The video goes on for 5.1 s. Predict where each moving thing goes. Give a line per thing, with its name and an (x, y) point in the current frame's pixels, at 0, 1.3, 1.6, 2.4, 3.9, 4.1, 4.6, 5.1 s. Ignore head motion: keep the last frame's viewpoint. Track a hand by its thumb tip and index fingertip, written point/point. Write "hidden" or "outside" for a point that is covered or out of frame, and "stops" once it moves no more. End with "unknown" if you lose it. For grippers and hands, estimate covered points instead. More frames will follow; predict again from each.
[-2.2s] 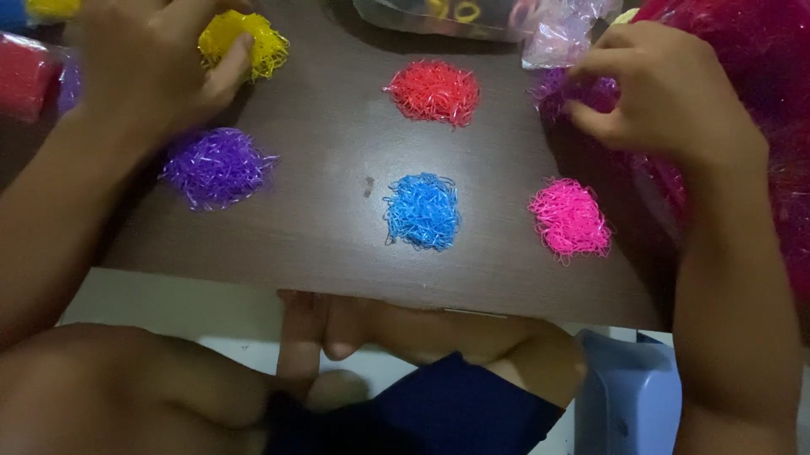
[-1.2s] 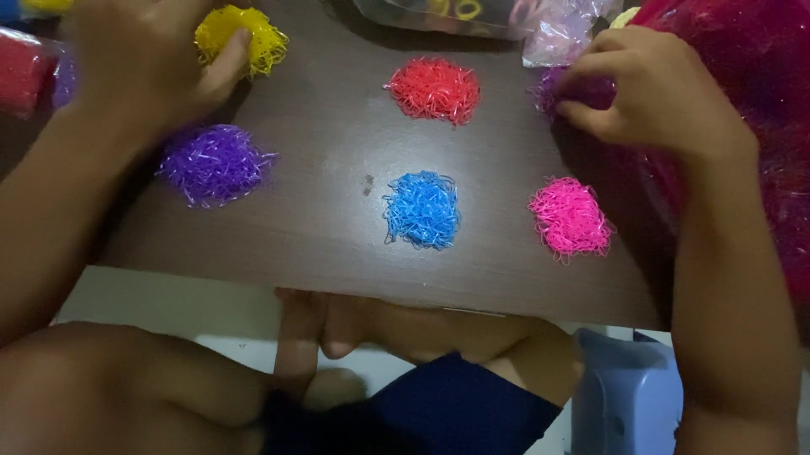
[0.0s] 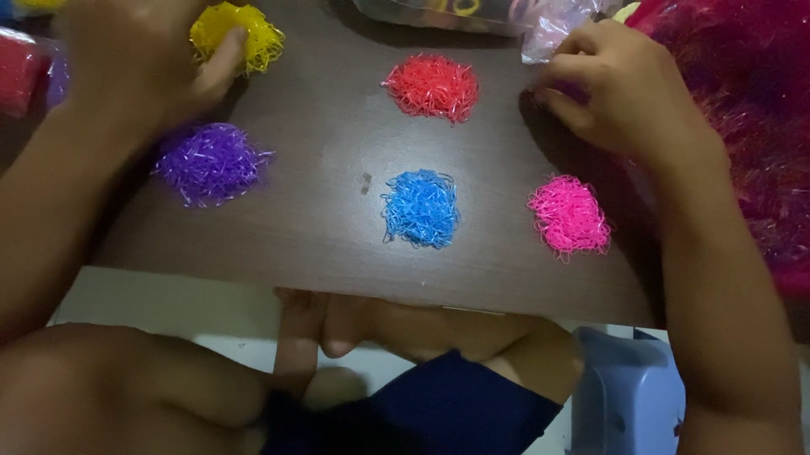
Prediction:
right hand: (548, 94)/(544, 71) (510, 108)/(484, 101) (583, 70)/(570, 58) (551, 80)/(549, 64) (569, 158)/(544, 147) (570, 159)/(553, 155) (643, 77)/(630, 54) (627, 104)/(619, 77)

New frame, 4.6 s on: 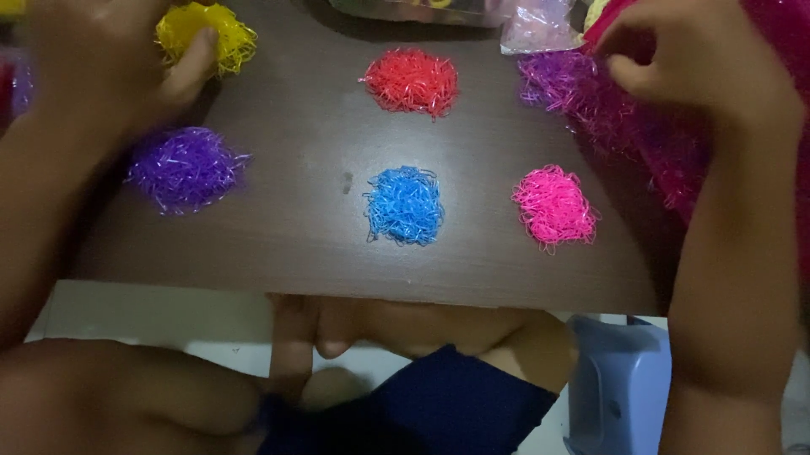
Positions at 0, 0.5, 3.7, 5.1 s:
purple and pink rubber band clump: (554, 81) (554, 81) (536, 85) (551, 81)
right hand: (625, 62)/(611, 38) (610, 90)/(601, 62) (525, 91)/(532, 78) (500, 93)/(501, 83)

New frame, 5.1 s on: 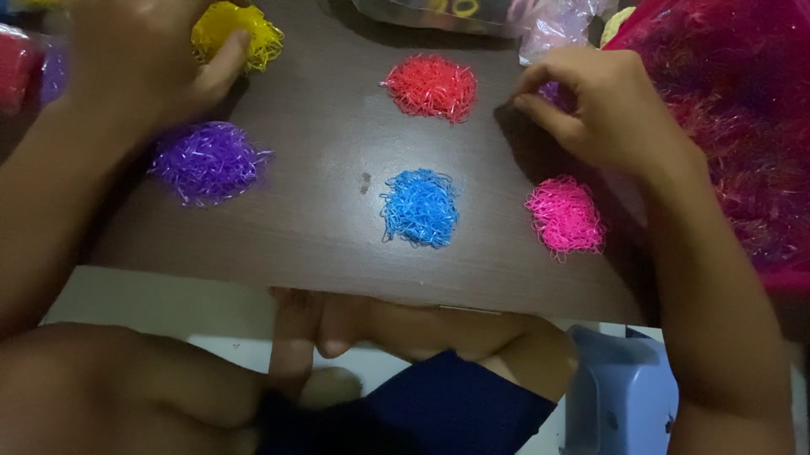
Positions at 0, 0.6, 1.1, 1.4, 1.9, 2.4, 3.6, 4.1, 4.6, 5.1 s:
purple and pink rubber band clump: (552, 92) (552, 92) (552, 92) (552, 92) (552, 92) (552, 92) (552, 92) (579, 93) stops
right hand: (520, 103)/(522, 93) (503, 132)/(494, 118) (481, 142)/(477, 128) (528, 74)/(530, 65) (527, 73)/(530, 69) (525, 74)/(532, 73) (618, 125)/(628, 113) (607, 99)/(618, 79) (649, 71)/(655, 61) (625, 83)/(630, 69)

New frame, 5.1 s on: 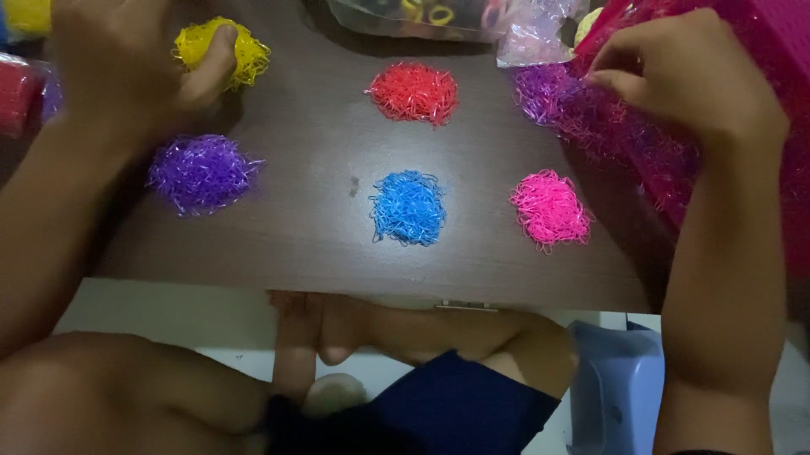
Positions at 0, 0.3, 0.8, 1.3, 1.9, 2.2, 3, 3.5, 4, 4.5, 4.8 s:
left hand: (227, 13)/outside (225, 14)/outside (226, 14)/outside (224, 14)/outside (224, 17)/outside (279, 54)/(270, 33) (431, 171)/(430, 165) (238, 5)/outside (215, 21)/(216, 10) (231, 20)/(218, 9) (240, 20)/(218, 4)
right hand: (598, 79)/(602, 65) (633, 57)/(623, 41) (651, 79)/(644, 42) (639, 84)/(634, 63) (628, 74)/(622, 54) (558, 54)/(555, 52) (446, 155)/(462, 168) (500, 63)/(516, 66) (564, 23)/(571, 21) (582, 100)/(566, 77) (609, 89)/(587, 64)

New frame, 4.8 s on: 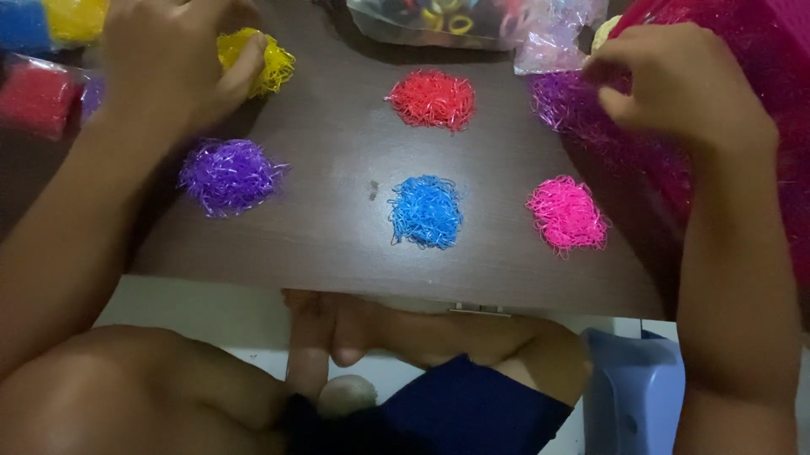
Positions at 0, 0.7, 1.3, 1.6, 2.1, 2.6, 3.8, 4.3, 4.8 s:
left hand: (259, 27)/(239, 12) (257, 34)/(243, 19) (257, 38)/(244, 20) (258, 38)/(246, 22) (258, 41)/(245, 19) (259, 43)/(247, 22) stops
right hand: (618, 93)/(597, 69) (646, 108)/(622, 82) (614, 70)/(600, 66) (608, 73)/(604, 56) (607, 90)/(580, 70) (609, 99)/(602, 81) (605, 113)/(598, 81) (591, 119)/(579, 101) (597, 103)/(579, 92)

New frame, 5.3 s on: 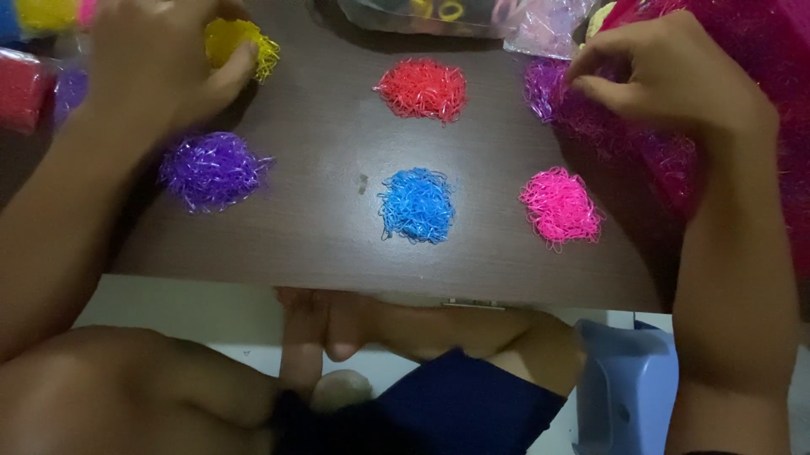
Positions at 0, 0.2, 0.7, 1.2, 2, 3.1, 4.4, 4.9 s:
right hand: (589, 88)/(574, 74) (593, 89)/(576, 76) (597, 90)/(580, 72) (585, 93)/(572, 75) (588, 74)/(575, 58) (599, 104)/(582, 87) (590, 93)/(576, 78) (578, 91)/(559, 80)

